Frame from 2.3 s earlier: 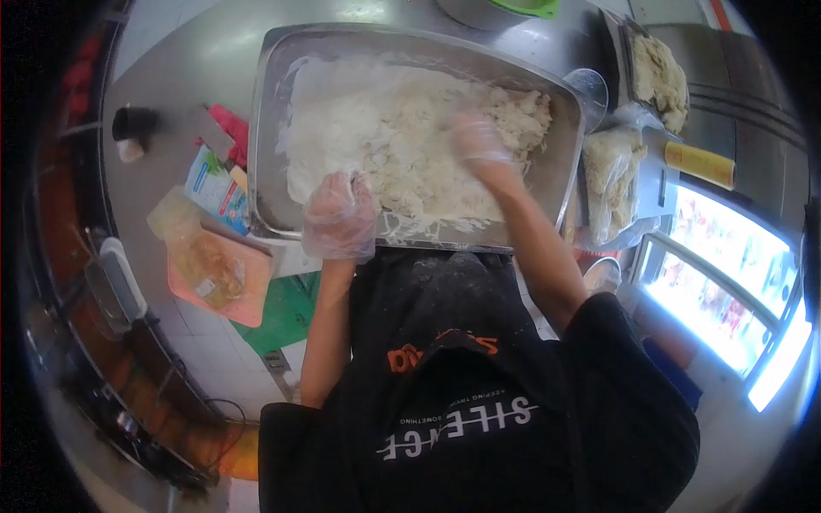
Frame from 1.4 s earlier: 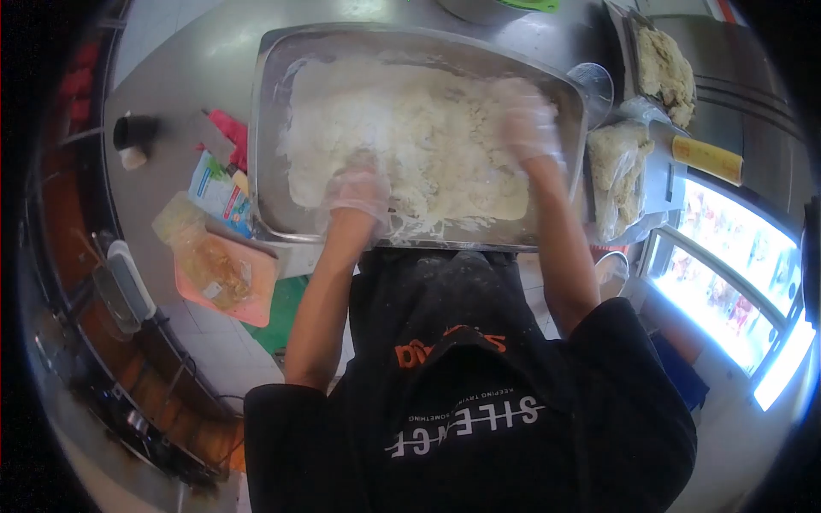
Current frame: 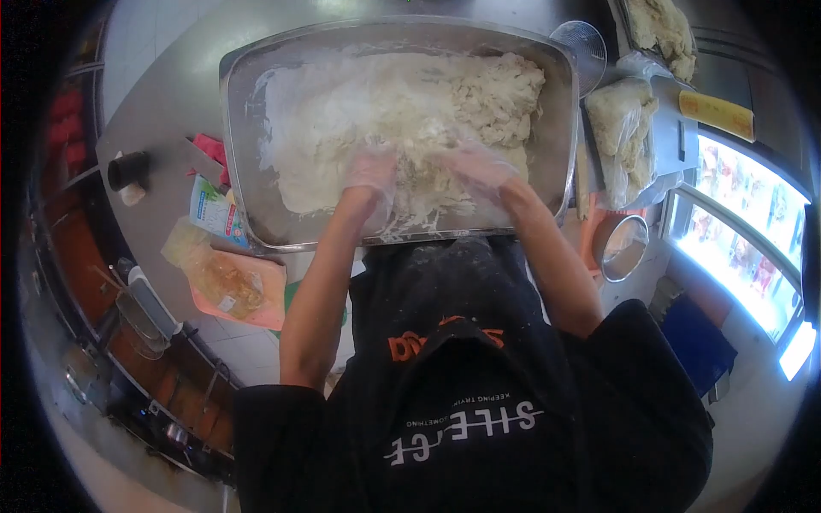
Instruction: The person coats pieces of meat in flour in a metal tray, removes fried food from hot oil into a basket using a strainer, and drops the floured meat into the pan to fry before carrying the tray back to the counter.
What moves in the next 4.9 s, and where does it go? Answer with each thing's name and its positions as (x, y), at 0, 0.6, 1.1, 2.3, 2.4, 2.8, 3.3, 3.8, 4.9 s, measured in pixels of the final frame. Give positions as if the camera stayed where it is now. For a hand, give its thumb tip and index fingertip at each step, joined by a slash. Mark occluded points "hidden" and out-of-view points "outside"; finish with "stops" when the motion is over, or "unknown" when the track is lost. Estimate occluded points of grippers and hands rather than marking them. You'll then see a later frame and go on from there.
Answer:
flour-coated meat pieces: (468, 122) (471, 117) (478, 112) (483, 107) (488, 106) (488, 112) (491, 107) (493, 102) (490, 110)
left hand: (396, 157)/(391, 163) (376, 203)/(369, 201) (367, 166)/(353, 148) (428, 195)/(414, 171) (415, 199)/(399, 177) (396, 195)/(381, 168) (435, 175)/(420, 157) (428, 147)/(419, 123) (421, 193)/(424, 176)
right hand: (439, 167)/(439, 138) (424, 182)/(410, 163) (448, 169)/(430, 149) (414, 139)/(408, 128) (461, 156)/(455, 149) (490, 174)/(481, 163) (449, 175)/(448, 147) (484, 153)/(477, 139) (453, 178)/(445, 167)

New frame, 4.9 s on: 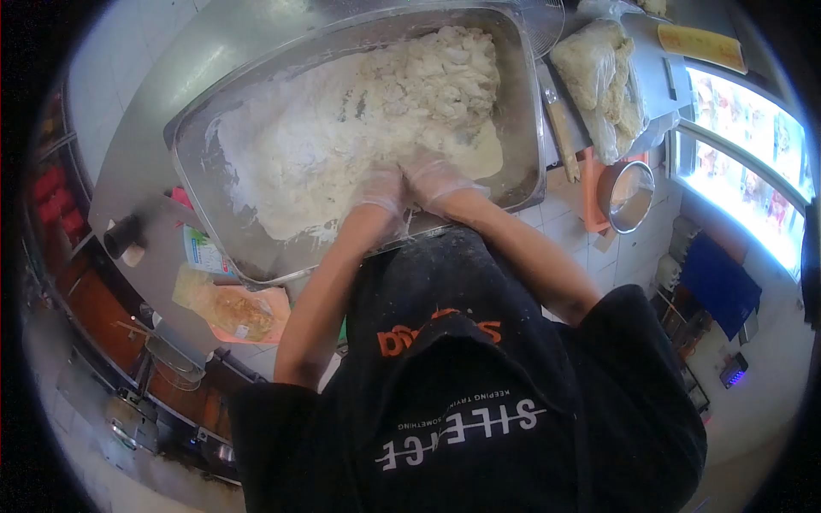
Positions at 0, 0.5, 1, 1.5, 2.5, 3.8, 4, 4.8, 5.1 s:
flour-coated meat pieces: (443, 92) (443, 83) (441, 77) (447, 76) (442, 80) (439, 72) (454, 70) stops
left hand: (392, 194)/(391, 176) (396, 186)/(398, 165) (355, 131)/(359, 104) (360, 214)/(358, 195) (371, 113)/(351, 84) (338, 141)/(310, 126) (410, 118)/(395, 108) (260, 177)/(262, 155) (241, 205)/(231, 184)
right hand: (419, 173)/(410, 162) (449, 169)/(443, 157) (424, 122)/(420, 116) (432, 137)/(426, 129) (477, 88)/(474, 73) (378, 129)/(387, 104) (394, 122)/(388, 98) (404, 138)/(402, 132) (490, 102)/(492, 71)

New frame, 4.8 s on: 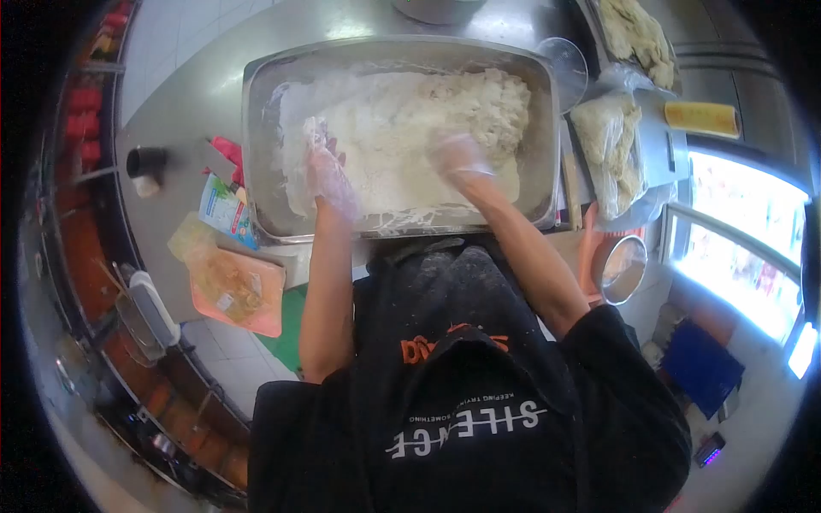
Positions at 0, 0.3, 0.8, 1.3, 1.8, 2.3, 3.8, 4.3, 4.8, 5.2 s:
large metal tray of flour: (400, 139) (400, 139) (397, 180) (374, 363) (339, 462) (288, 457) (168, 451) (167, 449) (148, 444) (142, 428)
left hand: (319, 132)/(321, 122) (300, 140)/(294, 125) (266, 255)/(262, 253) (371, 439)/(371, 438) (371, 506)/(378, 499) (317, 497)/(328, 495) (204, 467)/(208, 465) (189, 451)/(193, 446) (135, 432)/(140, 430) (120, 400)/(123, 398)
right hand: (441, 151)/(440, 147) (524, 123)/(528, 102) (506, 146)/(514, 127) (385, 286)/(362, 255) (296, 431)/(300, 421) (245, 425)/(247, 416) (137, 445)/(138, 439) (149, 461)/(149, 454) (159, 455)/(163, 450) (165, 453)/(170, 451)

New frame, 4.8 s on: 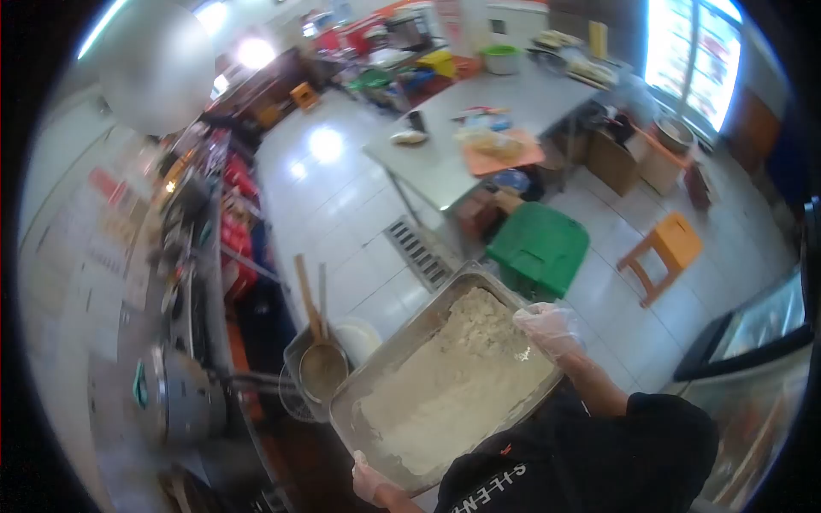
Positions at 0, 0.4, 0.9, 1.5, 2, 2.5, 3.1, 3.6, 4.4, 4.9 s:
large metal tray of flour: (449, 382) (424, 360) (437, 352) (462, 323) (478, 365) (480, 414) hidden hidden hidden hidden
metal-handled mesh strainer: (322, 369) (322, 369) (322, 369) (322, 369) (322, 369) (322, 369) (322, 369) (322, 369) (322, 369) outside
blue bucket with white lid: (355, 346) (355, 346) (355, 346) (355, 346) (355, 346) (355, 346) (355, 346) (355, 346) (375, 512) outside
left hand: (355, 454)/(369, 458) (337, 379)/(342, 386) (362, 347)/(363, 353) (413, 362)/(419, 368) (463, 408)/(461, 413) outside outside outside outside outside
right hand: (521, 315)/(527, 317) (523, 348)/(532, 354) (537, 356)/(544, 358) (523, 265)/(532, 264) (503, 281)/(504, 273) (477, 497)/(481, 496) outside (346, 509)/(345, 509) outside outside

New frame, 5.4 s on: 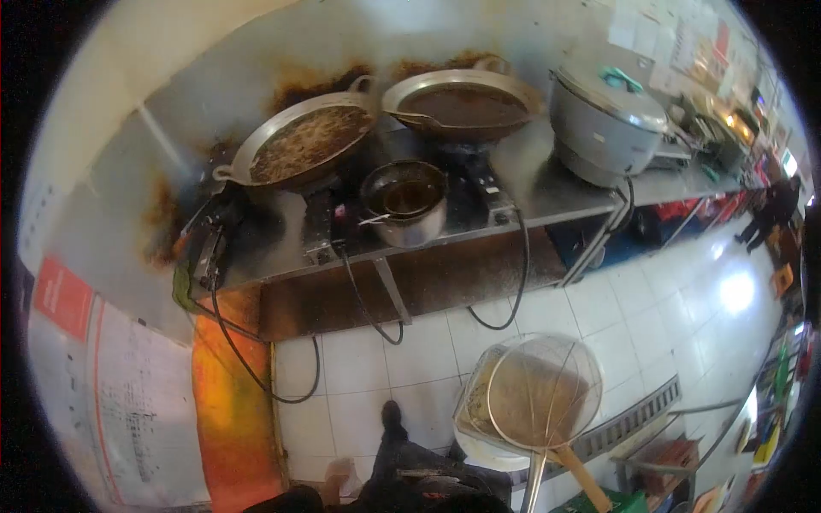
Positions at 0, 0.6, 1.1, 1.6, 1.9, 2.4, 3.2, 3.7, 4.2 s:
metal-handled mesh strainer: (544, 391) (370, 66) (371, 118) (348, 144) (339, 156) (338, 167) (345, 144) (333, 140) (322, 146)
golden fried food pieces: (308, 141) (308, 141) (308, 141) (291, 154) (285, 164) (277, 162) (294, 142) stops
left hand: (351, 464)/(352, 460) (302, 367)/(301, 365) (304, 427)/(303, 428) (299, 372)/(304, 374) (297, 381)/(303, 380) (294, 376)/(299, 380) (283, 368)/(283, 371) (287, 352)/(286, 354) (291, 345)/(290, 348)
right hand: (516, 511)/(516, 510) (334, 132)/(351, 122) (322, 145)/(332, 140) (312, 147)/(320, 150) (301, 148)/(311, 153) (276, 157)/(283, 164) (271, 157)/(274, 164) (276, 154)/(281, 160) (264, 158)/(270, 165)

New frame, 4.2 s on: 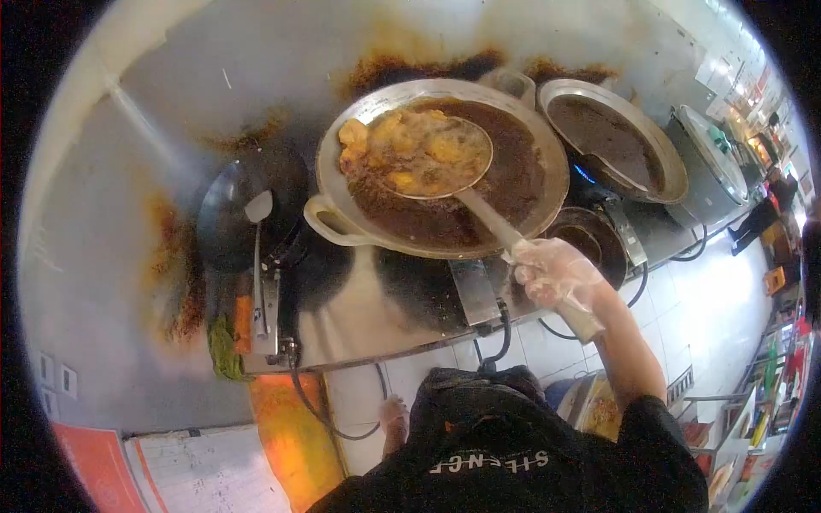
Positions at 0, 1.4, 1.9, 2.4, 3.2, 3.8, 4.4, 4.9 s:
metal-handled mesh strainer: (439, 156) (482, 131) (468, 19) (468, 104) (542, 172) (723, 381) (667, 429) (646, 434)
golden fried food pieces: (408, 149) (464, 131) (462, 17) (460, 100) (469, 142) (704, 345) (661, 429) (631, 426)
left hand: (402, 407)/(397, 407) (524, 331)/(521, 308) (548, 310)/(555, 305) (515, 373)/(520, 350) (506, 403)/(499, 366) (530, 413)/(534, 406) (439, 448)/(433, 443) (490, 436)/(485, 437)
right hand: (513, 245)/(513, 254) (498, 282)/(493, 282) (508, 219)/(509, 212) (494, 296)/(496, 289) (546, 360)/(548, 371) (644, 500)/(649, 483) (597, 498)/(610, 493) (581, 493)/(596, 487)

